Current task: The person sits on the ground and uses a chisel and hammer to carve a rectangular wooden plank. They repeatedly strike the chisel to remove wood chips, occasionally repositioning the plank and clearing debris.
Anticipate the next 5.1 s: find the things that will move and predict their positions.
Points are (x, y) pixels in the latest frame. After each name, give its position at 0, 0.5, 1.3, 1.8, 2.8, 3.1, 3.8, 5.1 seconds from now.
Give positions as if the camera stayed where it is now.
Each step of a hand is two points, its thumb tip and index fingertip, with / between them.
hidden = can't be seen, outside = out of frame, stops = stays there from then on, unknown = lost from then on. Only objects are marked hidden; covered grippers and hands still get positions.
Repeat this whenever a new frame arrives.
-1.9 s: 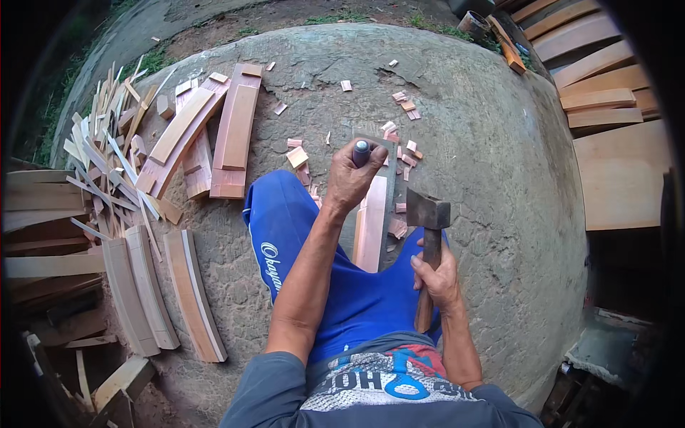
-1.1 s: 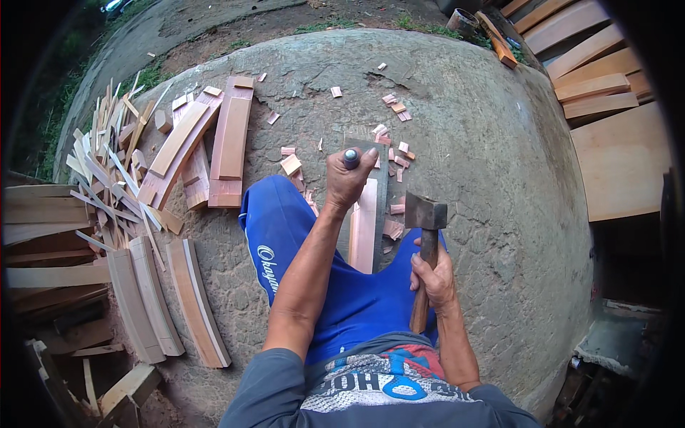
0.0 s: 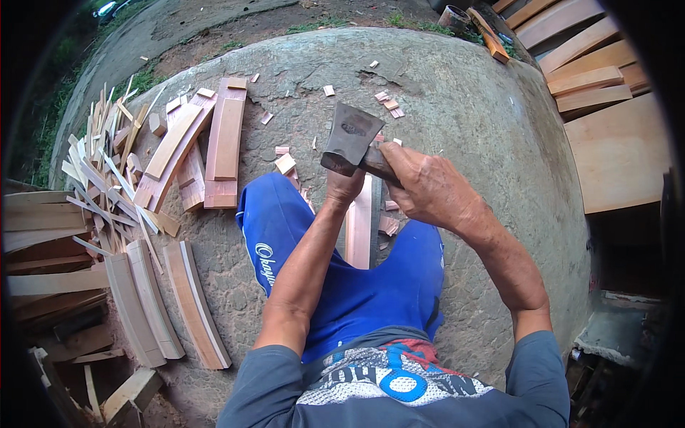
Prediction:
wooden-handled hatchet hammer: (367, 155) (385, 135) (395, 153) (392, 158) (379, 171) (376, 167) (396, 159) (385, 151)
dark-handled chisel: (353, 153) (358, 156) (338, 156) (348, 157) hidden hidden (341, 160) hidden
left hand: (368, 153)/(368, 142) (379, 153)/(378, 145) (359, 147)/(349, 169) (370, 152)/(365, 167) (383, 167)/(382, 155) (381, 166)/(382, 154) (364, 152)/(352, 173) (385, 166)/(385, 154)
right hand: (397, 176)/(394, 157) (406, 176)/(407, 154) (410, 184)/(407, 152) (408, 187)/(406, 159) (404, 191)/(399, 167) (403, 191)/(398, 169) (404, 190)/(405, 163) (405, 183)/(405, 163)

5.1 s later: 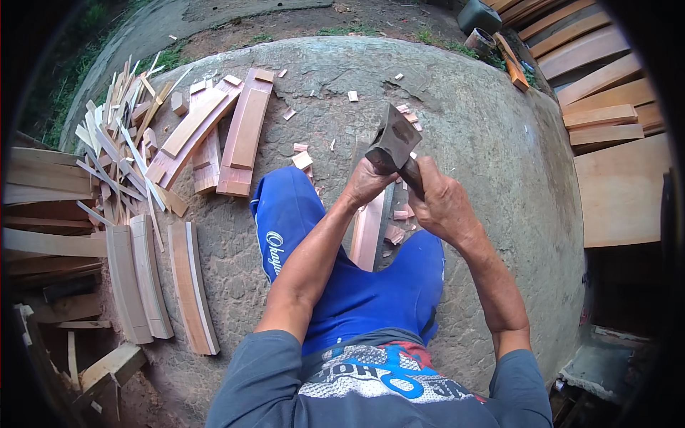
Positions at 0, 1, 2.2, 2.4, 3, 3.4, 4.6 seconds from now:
wooden-handled hatchet hammer: (402, 160) (417, 177) (386, 167) (394, 172) (399, 168) (417, 172) (424, 254)
dark-handled chisel: hidden (371, 169) hidden hidden hidden (358, 158) (407, 244)
pinkish notched wooden plank: (368, 225) (368, 225) (368, 225) (368, 225) (368, 225) (368, 225) (368, 196)
left hand: (399, 175)/(399, 165) (368, 138)/(370, 167) (389, 172)/(392, 165) (389, 170)/(389, 166) (388, 166)/(391, 163) (371, 149)/(364, 162) (369, 182)/(353, 150)
right hand: (418, 192)/(420, 174) (401, 199)/(408, 176) (411, 196)/(411, 173) (412, 200)/(413, 176) (410, 196)/(410, 172) (419, 199)/(424, 172) (421, 265)/(429, 259)

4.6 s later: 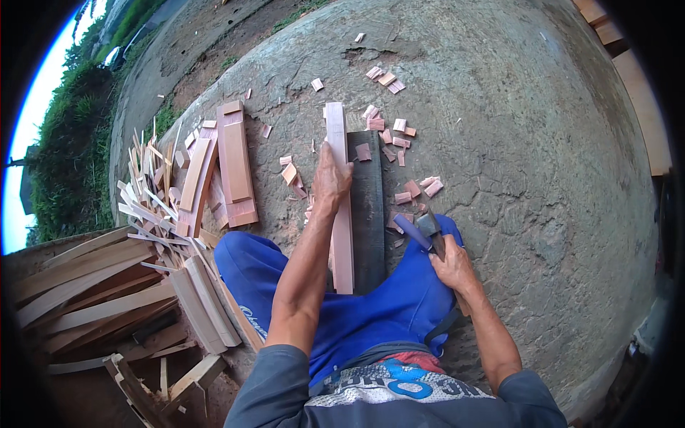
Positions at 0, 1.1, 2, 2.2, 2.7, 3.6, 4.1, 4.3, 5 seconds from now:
wooden-handled hatchet hammer: (436, 240) (429, 232) (424, 236) (423, 234) (429, 242) (430, 237) (437, 242) (435, 241) (442, 219)
dark-handled chisel: (413, 232) (410, 221) (406, 227) (403, 227) (409, 232) (412, 229) (417, 231) (416, 230) (425, 211)
pinkish notched wooden plank: (341, 200) (357, 155) (322, 173) (318, 176) (344, 215) (329, 222) (349, 225) (352, 227) (371, 212)
left hand: (354, 175)/(327, 147) (355, 188)/(363, 139) (339, 170)/(300, 155) (330, 164)/(292, 161) (370, 250)/(327, 220) (345, 221)/(309, 190) (364, 240)/(330, 209) (366, 237)/(334, 209) (380, 229)/(350, 204)
right hand: (432, 255)/(444, 245) (418, 245)/(434, 238) (417, 253)/(431, 247) (415, 254)/(428, 248) (426, 256)/(438, 249) (426, 252)/(438, 244) (430, 253)/(443, 246) (430, 252)/(443, 244) (433, 233)/(449, 229)

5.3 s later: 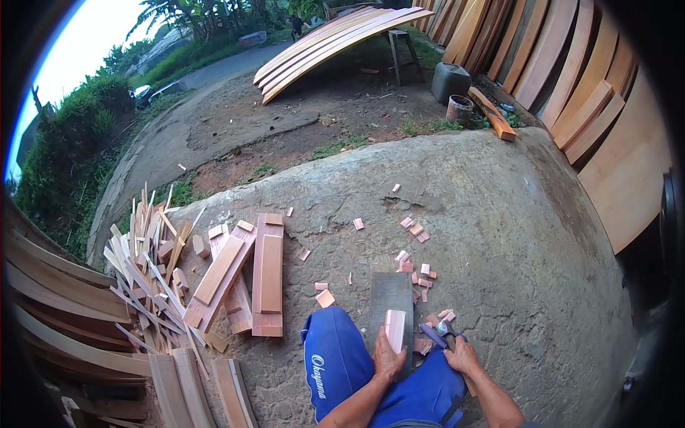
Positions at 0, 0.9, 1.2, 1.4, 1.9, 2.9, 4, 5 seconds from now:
wooden-handled hatchet hammer: (448, 338) (449, 334) (452, 335) (450, 332) (448, 330) (439, 332) (414, 341) (413, 343)
dark-handled chisel: (437, 338) (438, 332) (440, 334) (438, 332) (435, 330) (413, 329) (355, 307) (362, 309)
left hand: (407, 348)/(377, 327) (399, 346)/(372, 327) (403, 343)/(375, 324) (405, 340)/(377, 322) (406, 329)/(381, 318) (408, 319)/(407, 311) (366, 289)/(367, 291) (378, 291)/(371, 289)
right hand: (445, 352)/(457, 344) (446, 348)/(456, 343) (447, 348)/(459, 342) (446, 347)/(458, 340) (444, 344)/(456, 336) (426, 350)/(435, 337) (403, 349)/(406, 347) (402, 352)/(406, 350)

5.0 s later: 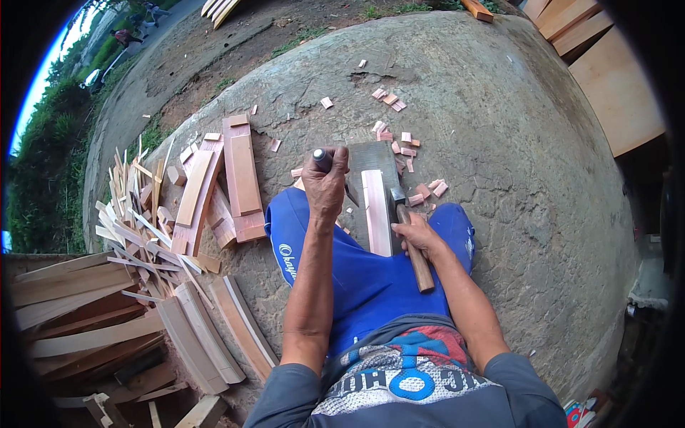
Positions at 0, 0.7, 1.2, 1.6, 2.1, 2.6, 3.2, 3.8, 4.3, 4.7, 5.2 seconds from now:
wooden-handled hatchet hammer: (404, 215) (401, 213) (401, 213) (403, 213) (420, 147) (450, 103) (514, 104) (377, 178) (432, 194) (432, 194) (413, 189)
dark-handled chisel: (331, 172) (351, 166) (341, 176) (350, 185) (354, 168) (362, 167) (368, 171) (353, 174) (340, 177) (344, 176) (349, 166)
left hand: (344, 148)/(337, 148) (369, 162)/(356, 155) (362, 158)/(357, 178) (367, 165)/(363, 183) (374, 155)/(370, 169) (385, 159)/(372, 176) (386, 161)/(376, 179) (384, 173)/(383, 178) (358, 158)/(355, 180) (363, 159)/(358, 181) (367, 153)/(361, 174)
right hand: (393, 227)/(398, 225) (392, 227)/(399, 227) (392, 227)/(400, 227) (393, 227)/(401, 226) (415, 191)/(428, 130) (421, 163)/(432, 100) (425, 163)/(433, 104) (413, 204)/(402, 171) (422, 225)/(430, 188) (420, 227)/(427, 192) (409, 221)/(413, 188)

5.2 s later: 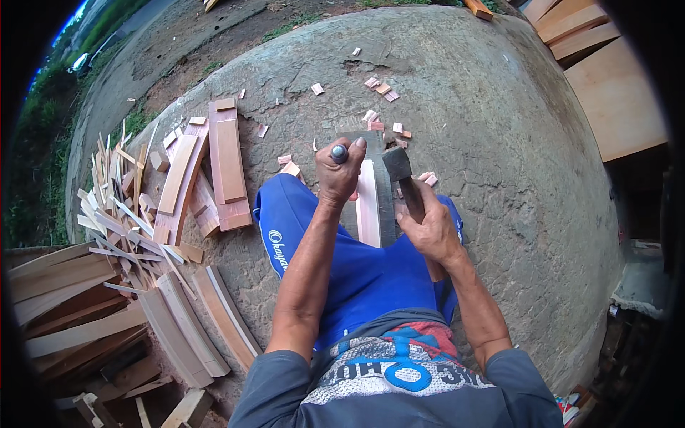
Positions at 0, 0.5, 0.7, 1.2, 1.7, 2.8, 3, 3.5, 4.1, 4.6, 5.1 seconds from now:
wooden-handled hatchet hammer: (406, 182) (362, 153) (364, 123) (384, 153) (388, 156) (361, 155) (367, 169) (378, 162) (383, 159) (343, 148) (349, 114)
dark-handled chisel: (339, 155) (343, 155) (345, 155) (330, 151) (337, 153) hidden hidden (345, 189) (337, 151) (344, 148) (352, 145)
left hand: (359, 142)/(352, 164) (364, 146)/(366, 134) (367, 142)/(368, 147) (352, 142)/(348, 159) (356, 143)/(349, 164) (372, 159)/(368, 145) (372, 160)/(370, 149) (362, 168)/(358, 183) (356, 142)/(353, 160) (363, 140)/(362, 132) (372, 137)/(371, 140)
right hand: (401, 214)/(406, 181) (405, 169)/(384, 138) (403, 163)/(386, 119) (407, 187)/(398, 147) (408, 187)/(398, 144) (397, 190)/(387, 154) (399, 191)/(382, 160) (408, 195)/(396, 159) (402, 191)/(392, 150) (391, 164)/(361, 134) (391, 149)/(371, 111)

